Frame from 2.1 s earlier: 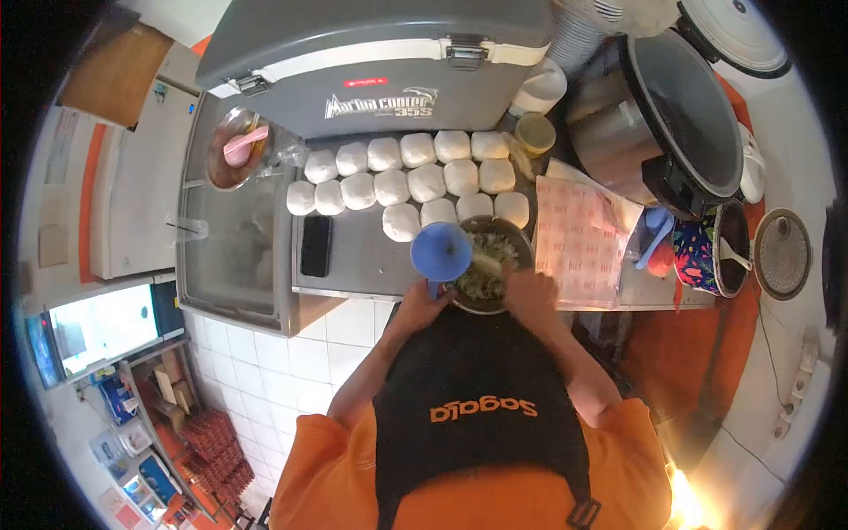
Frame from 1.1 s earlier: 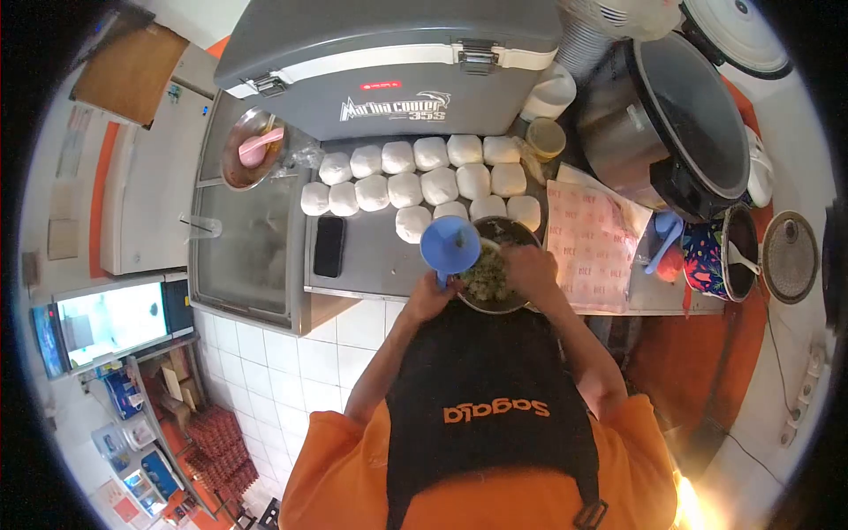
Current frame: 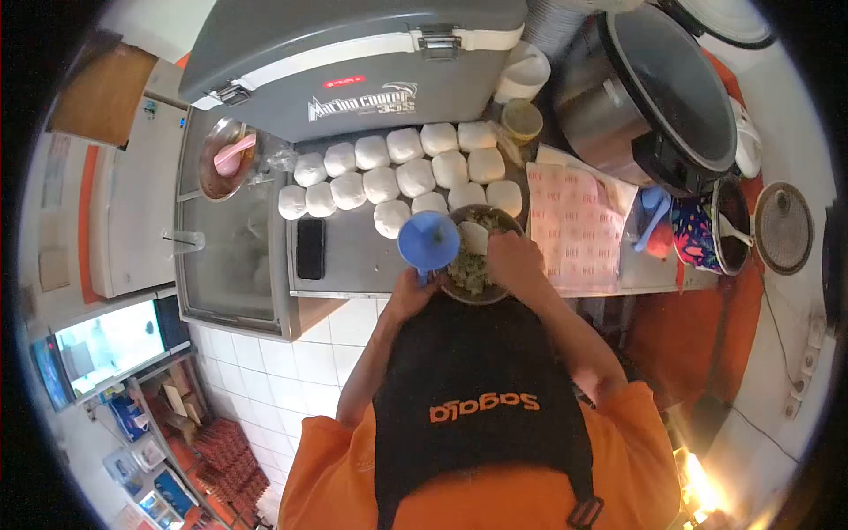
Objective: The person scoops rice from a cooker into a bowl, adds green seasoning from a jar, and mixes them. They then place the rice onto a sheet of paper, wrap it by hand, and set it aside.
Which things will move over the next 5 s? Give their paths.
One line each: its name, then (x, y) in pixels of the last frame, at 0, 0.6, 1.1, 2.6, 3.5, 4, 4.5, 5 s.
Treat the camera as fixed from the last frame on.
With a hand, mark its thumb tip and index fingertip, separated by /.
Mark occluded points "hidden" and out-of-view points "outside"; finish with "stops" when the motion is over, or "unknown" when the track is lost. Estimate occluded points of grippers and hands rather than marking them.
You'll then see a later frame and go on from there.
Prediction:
blue plastic rice mold scoop: (428, 241) (428, 241) (430, 242) (466, 260) (461, 250) (459, 235) (452, 237) (475, 252)
white rice paddle: (477, 238) (480, 262) (483, 251) hidden (515, 239) (478, 286) (528, 260) (499, 264)
portion of green seasoned rice: (470, 266) (476, 260) (478, 260) (488, 276) (472, 249) (467, 228) (458, 233) (483, 249)
left hand: (440, 282)/(432, 271) (443, 278)/(431, 278) (446, 281)/(434, 282) (439, 292)/(441, 257) (443, 277)/(443, 280) (444, 267)/(445, 253) (434, 272)/(433, 257) (466, 285)/(465, 296)
right hand: (498, 257)/(502, 254) (497, 269)/(500, 264) (504, 263)/(501, 248) (510, 275)/(512, 271) (529, 266)/(530, 262) (503, 301)/(502, 302) (546, 269)/(549, 290) (508, 301)/(508, 276)

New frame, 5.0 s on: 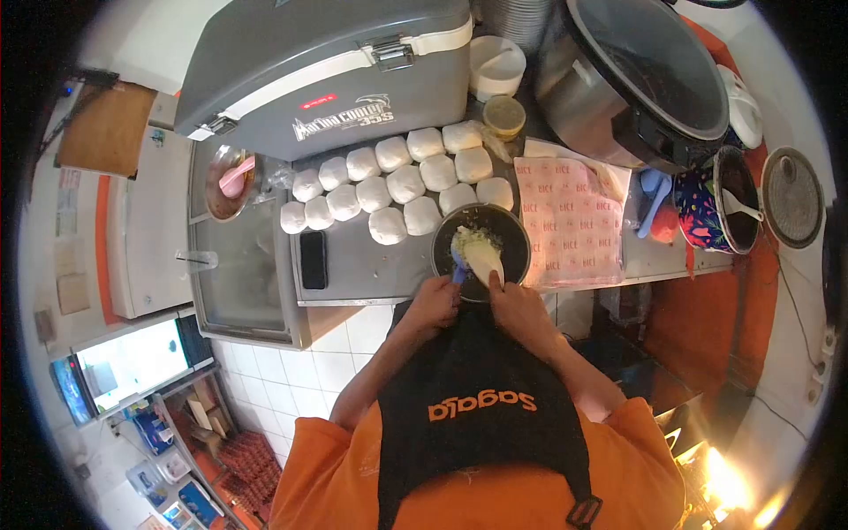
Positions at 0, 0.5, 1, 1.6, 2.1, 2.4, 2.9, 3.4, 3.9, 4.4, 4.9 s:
blue plastic rice mold scoop: (465, 252) (435, 260) (424, 274) (444, 267) (403, 289) (398, 299) (558, 223) (571, 212) (570, 212) (573, 214) (588, 207)
pink RICE-printed wrapping papers: (570, 221) (570, 221) (569, 225) (571, 230) (545, 146) outside (456, 2) (456, 2) (453, 165) (430, 170) (431, 171)
portion of green seasoned rice: (473, 248) (442, 257) (435, 271) (460, 264) (411, 287) (402, 298) (566, 217) hidden hidden hidden (575, 224)
left hand: (458, 285)/(458, 296) (424, 302)/(433, 296) (428, 315)/(437, 311) (445, 315)/(452, 310) (414, 339)/(421, 334) (414, 349)/(422, 342) (557, 272)/(554, 259) (536, 264)/(541, 244) (450, 234)/(448, 213) (404, 211)/(412, 185) (399, 198)/(400, 182)
right hand: (500, 298)/(499, 273) (533, 245)/(541, 245) (604, 209)/(616, 187) (609, 218)/(609, 202) (604, 128)/(590, 90) outside (577, 213)/(550, 208) (573, 214)/(585, 205) (572, 214)/(588, 204) (574, 215)/(591, 208) (592, 210)/(606, 204)

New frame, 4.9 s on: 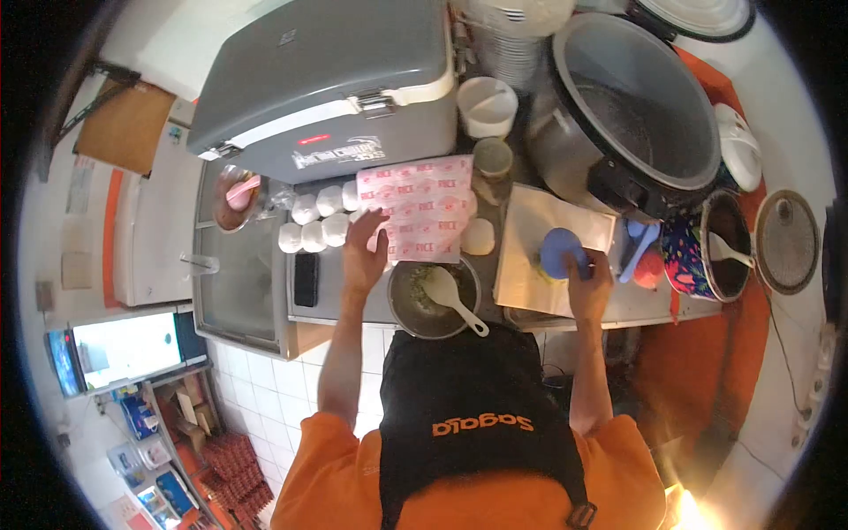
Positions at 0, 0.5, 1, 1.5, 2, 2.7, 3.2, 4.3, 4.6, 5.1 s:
blue plastic rice mold scoop: (562, 253) (417, 308) (397, 315) stops
steel mixing bowl: (433, 295) (418, 302) (398, 302) stops
left hand: (381, 234)/(383, 219) (384, 312)/(370, 289) (415, 301)/(408, 275) (506, 304)/(511, 291) (506, 318)/(512, 302) (529, 297)/(535, 283) (527, 308)/(533, 287) (519, 305)/(527, 291) (518, 305)/(527, 289) (543, 315)/(541, 302)
right hand: (565, 257)/(580, 251) (429, 298)/(428, 282) (577, 295)/(580, 281) (570, 311)/(573, 291) (572, 310)/(570, 298) (569, 308)/(567, 297) (559, 322)/(561, 307) (560, 317)/(559, 315) (559, 316)/(560, 315) (560, 307)/(561, 303)

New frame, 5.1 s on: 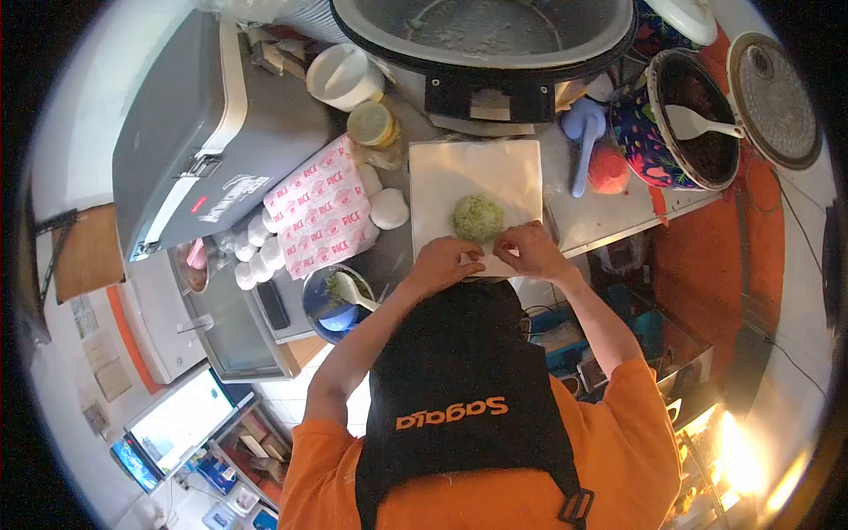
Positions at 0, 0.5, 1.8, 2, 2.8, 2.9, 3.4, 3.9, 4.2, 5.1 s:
left hand: (481, 270)/(478, 255) (479, 252)/(478, 240) (505, 228)/(506, 217) (506, 234)/(509, 221) (498, 230)/(495, 216) (499, 231)/(496, 219) (507, 249)/(508, 233) (508, 246)/(509, 230) (505, 238)/(505, 235) (504, 242)/(506, 239)
right hand: (499, 255)/(501, 248) (531, 238)/(532, 232) (514, 230)/(514, 228) (514, 232)/(514, 228) (509, 229)/(505, 227) (508, 230)/(504, 229) (521, 235)/(517, 232) (522, 239)/(519, 238) stops

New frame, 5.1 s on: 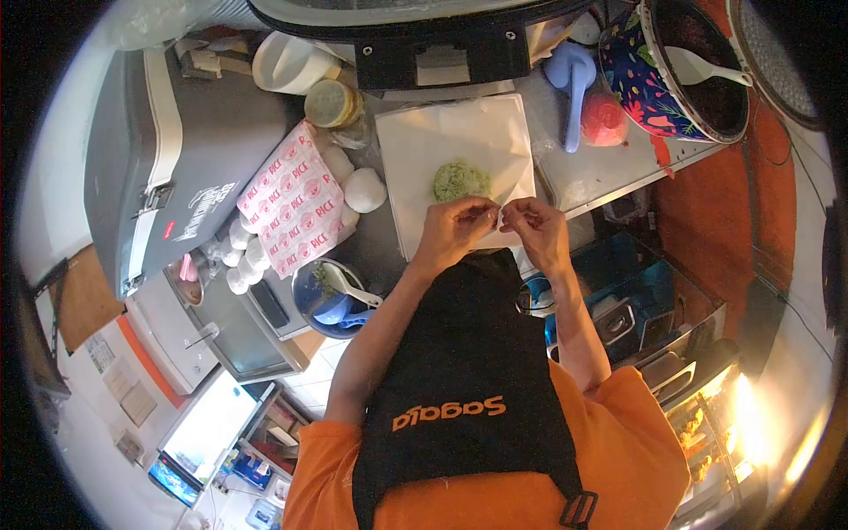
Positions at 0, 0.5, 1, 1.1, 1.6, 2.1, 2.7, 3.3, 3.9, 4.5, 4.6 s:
left hand: (491, 214)/(493, 210) (492, 212)/(494, 210) (491, 213)/(492, 207) (492, 213)/(491, 206) (495, 213)/(495, 210) (495, 217)/(495, 218) (472, 224)/(466, 197) (431, 224)/(429, 211) (479, 211)/(477, 189) (489, 204)/(489, 195) (488, 200)/(489, 196)
right hand: (508, 208)/(504, 210) (509, 208)/(504, 211) (508, 210)/(503, 210) (505, 212)/(502, 212) (507, 217)/(504, 213) (507, 218)/(503, 218) (500, 207)/(502, 189) (502, 187)/(502, 183) (493, 196)/(498, 184) (502, 195)/(500, 193) (501, 198)/(499, 195)

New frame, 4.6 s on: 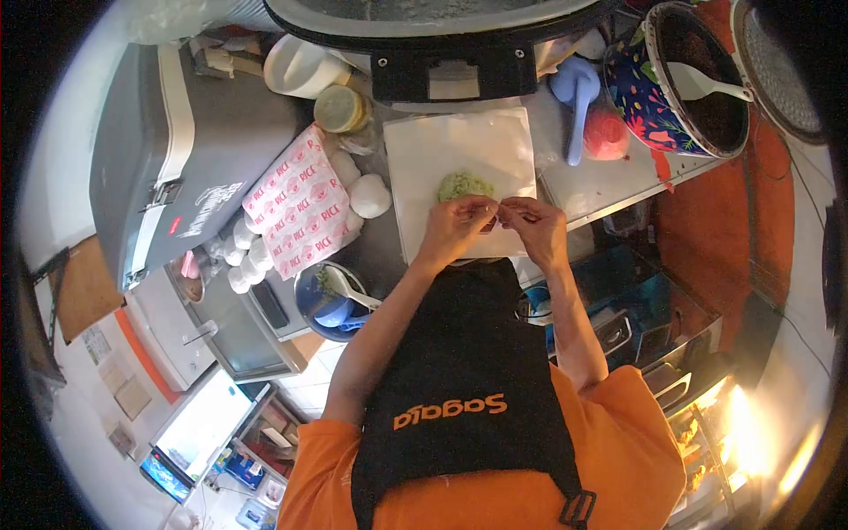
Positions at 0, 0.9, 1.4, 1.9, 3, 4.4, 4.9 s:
right hand: (504, 208)/(502, 205) (503, 220)/(504, 213) (504, 220)/(500, 217) (500, 229)/(501, 217) (504, 218)/(502, 208) (505, 211)/(503, 208) (524, 222)/(518, 223)

